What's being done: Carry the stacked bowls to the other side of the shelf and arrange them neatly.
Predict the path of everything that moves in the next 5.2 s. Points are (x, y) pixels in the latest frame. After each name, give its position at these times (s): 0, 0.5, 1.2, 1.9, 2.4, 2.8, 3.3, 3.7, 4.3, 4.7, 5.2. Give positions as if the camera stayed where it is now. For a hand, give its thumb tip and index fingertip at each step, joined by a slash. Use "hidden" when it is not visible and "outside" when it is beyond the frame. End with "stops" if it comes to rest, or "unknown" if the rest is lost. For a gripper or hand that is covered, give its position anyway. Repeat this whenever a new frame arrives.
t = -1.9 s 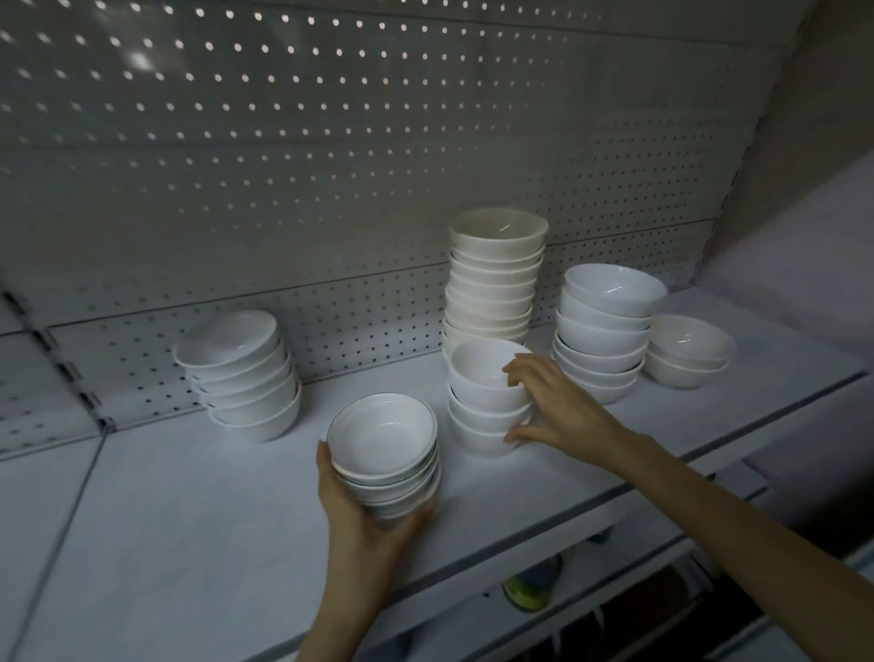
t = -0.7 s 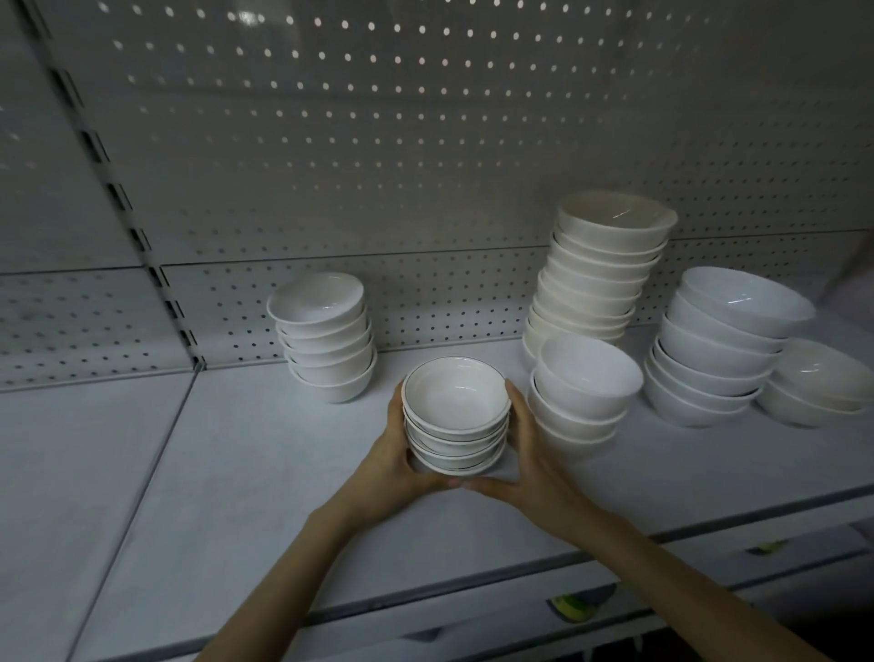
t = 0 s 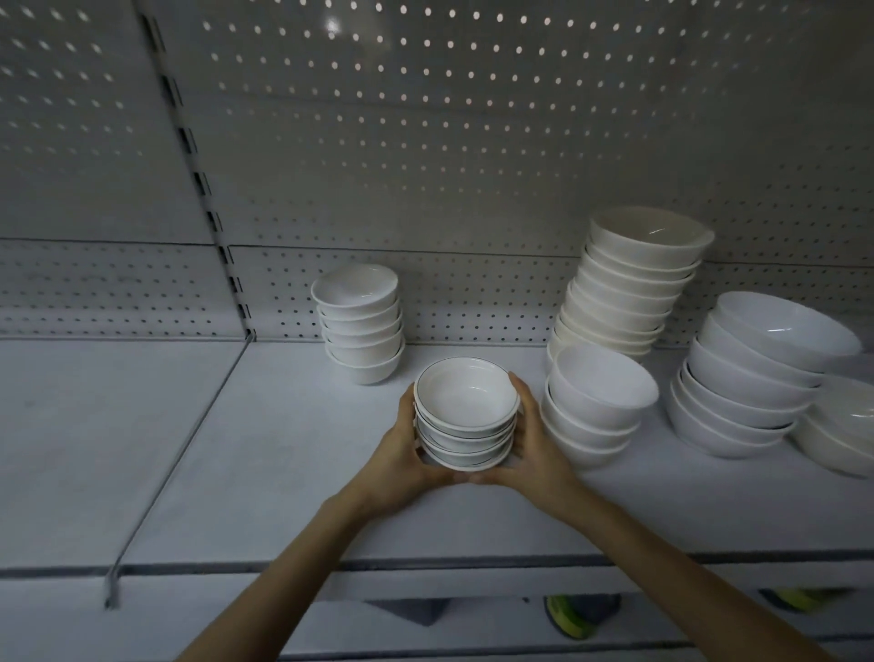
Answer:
stack of shallow white bowls with thin dark rims: (466, 412) (481, 428) (371, 406) outside outside outside hidden hidden outside outside outside
left hand: (474, 471)/(438, 374) (495, 473)/(435, 385) (390, 469)/(313, 357) outside outside outside outside outside outside outside outside
right hand: (461, 479)/(500, 372) (480, 496)/(494, 386) (394, 472)/(432, 344) outside outside outside outside outside outside outside outside

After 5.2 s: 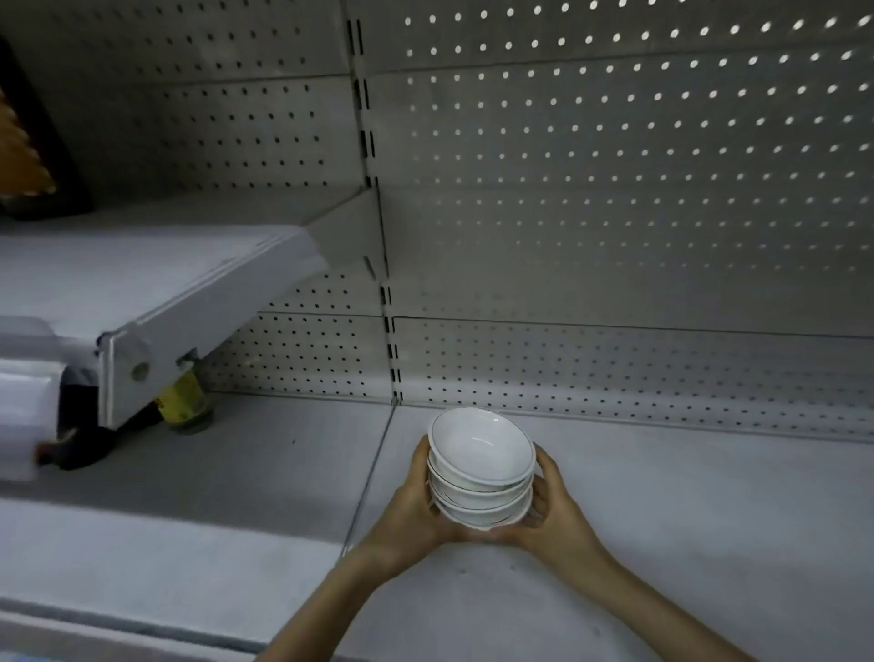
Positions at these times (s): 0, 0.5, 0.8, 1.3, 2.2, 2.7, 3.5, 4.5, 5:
stack of shallow white bowls with thin dark rims: (481, 467) (428, 416) (428, 393) (428, 399) stops
left hand: (487, 528)/(456, 437) (426, 443)/(414, 405) (435, 438)/(408, 375) (392, 391)/(403, 383) (611, 374)/(584, 333) outside outside outside outside
right hand: (485, 550)/(508, 448) (416, 463)/(453, 392) (420, 438)/(453, 378) (423, 408)/(450, 370) (858, 469)/outside outside unknown

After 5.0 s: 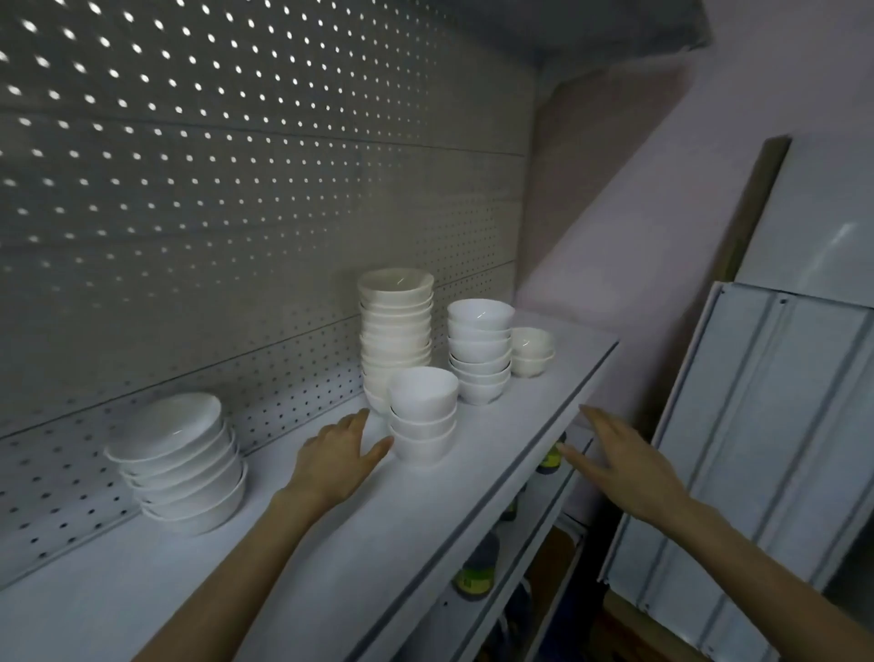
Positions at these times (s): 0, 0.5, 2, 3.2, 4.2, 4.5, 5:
stack of three deep white bowls: (422, 414) (424, 409) (373, 389) hidden hidden hidden hidden
left hand: (391, 433)/(367, 400) (443, 441)/(403, 380) (409, 437)/(357, 391) unknown
right hand: (558, 446)/(578, 400) (463, 425)/(467, 385) (432, 418)/(389, 344) unknown

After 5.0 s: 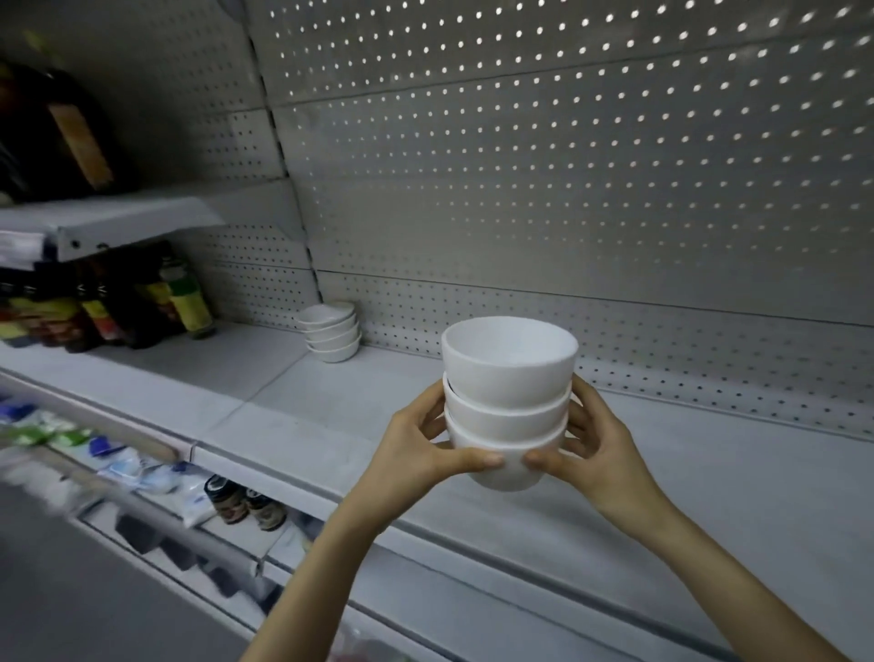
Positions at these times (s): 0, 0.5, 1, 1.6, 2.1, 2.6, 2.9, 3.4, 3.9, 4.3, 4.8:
stack of three deep white bowls: (507, 399) (405, 353) (372, 358) (372, 340) (374, 329) (376, 330) (375, 330) (375, 330) hidden hidden hidden
left hand: (493, 463)/(479, 383) (392, 403)/(388, 349) (360, 395)/(360, 344) (352, 367)/(363, 332) (350, 343)/(341, 316) (351, 353)/(349, 329) (336, 350)/(349, 338) (460, 368)/(468, 348) (741, 411)/(734, 363) outside outside
right hand: (529, 466)/(548, 364) (399, 390)/(433, 327) (353, 381)/(390, 337) (347, 367)/(388, 330) (364, 360)/(391, 319) (370, 352)/(403, 329) (416, 348)/(451, 328) (742, 551)/outside unknown

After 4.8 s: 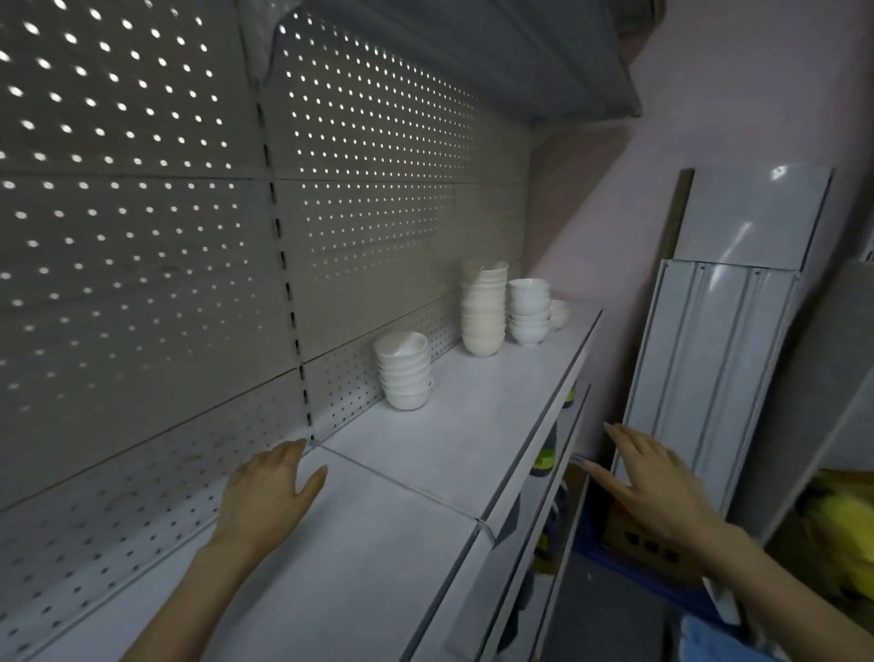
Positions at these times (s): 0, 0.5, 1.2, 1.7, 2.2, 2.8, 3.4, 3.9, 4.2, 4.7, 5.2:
stack of five small white flared bowls: (403, 370) (403, 370) (403, 370) (405, 366) (403, 366) (394, 374) (409, 358) (419, 332) (417, 340) (381, 421) (172, 623)
left hand: (325, 461)/(299, 440) (412, 430)/(377, 414) (418, 371)/(382, 359) (427, 375)/(387, 352) (428, 372)/(383, 358) (426, 393)/(379, 374) (443, 376)/(401, 356) (463, 346)/(412, 333) (465, 358)/(410, 341) (463, 453)/(375, 425) (318, 648)/outside
right hand: (587, 461)/(605, 417) (616, 393)/(611, 365) (521, 354)/(515, 339) (433, 370)/(422, 348) (428, 367)/(410, 347) (431, 391)/(408, 360) (448, 371)/(422, 345) (471, 340)/(433, 312) (480, 348)/(433, 314) (470, 446)/(407, 379) (342, 624)/(209, 528)

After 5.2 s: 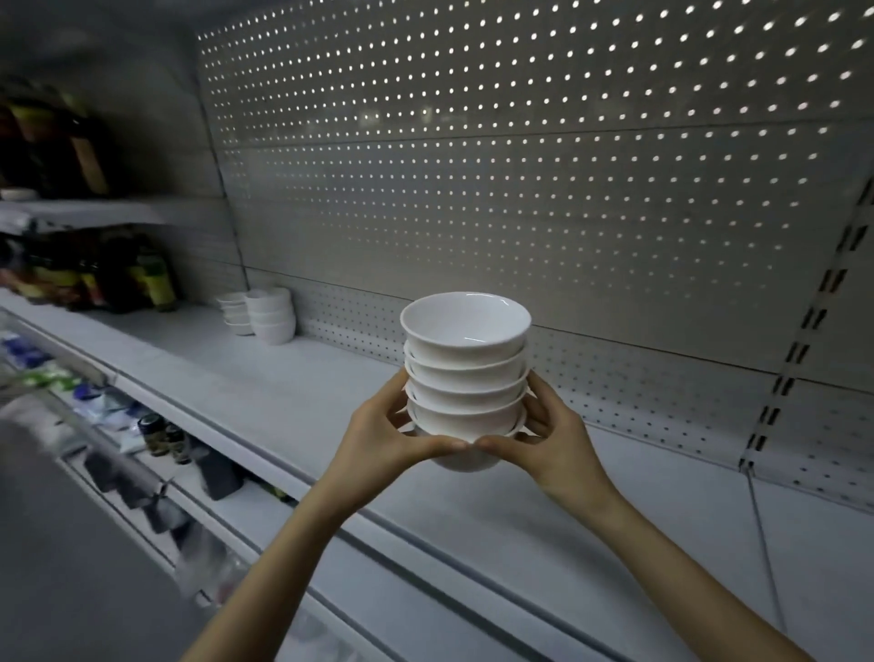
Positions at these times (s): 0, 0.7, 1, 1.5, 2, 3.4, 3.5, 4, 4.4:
stack of five small white flared bowls: (466, 378) (341, 318) (275, 320) (220, 335) (255, 328) (291, 311) stops
left hand: (466, 442)/(440, 368) (337, 357)/(330, 314) (263, 360)/(268, 314) (207, 376)/(219, 328) (245, 360)/(256, 320) (268, 323)/(280, 313) (265, 324)/(280, 317) (246, 314)/(264, 317) (284, 315)/(312, 300)
right hand: (478, 447)/(503, 357) (342, 359)/(370, 306) (254, 358)/(304, 308) (187, 372)/(246, 331) (229, 351)/(276, 329) (279, 333)/(304, 308) (281, 333)/(314, 316) (298, 340)/(352, 331) (339, 393)/(422, 391)

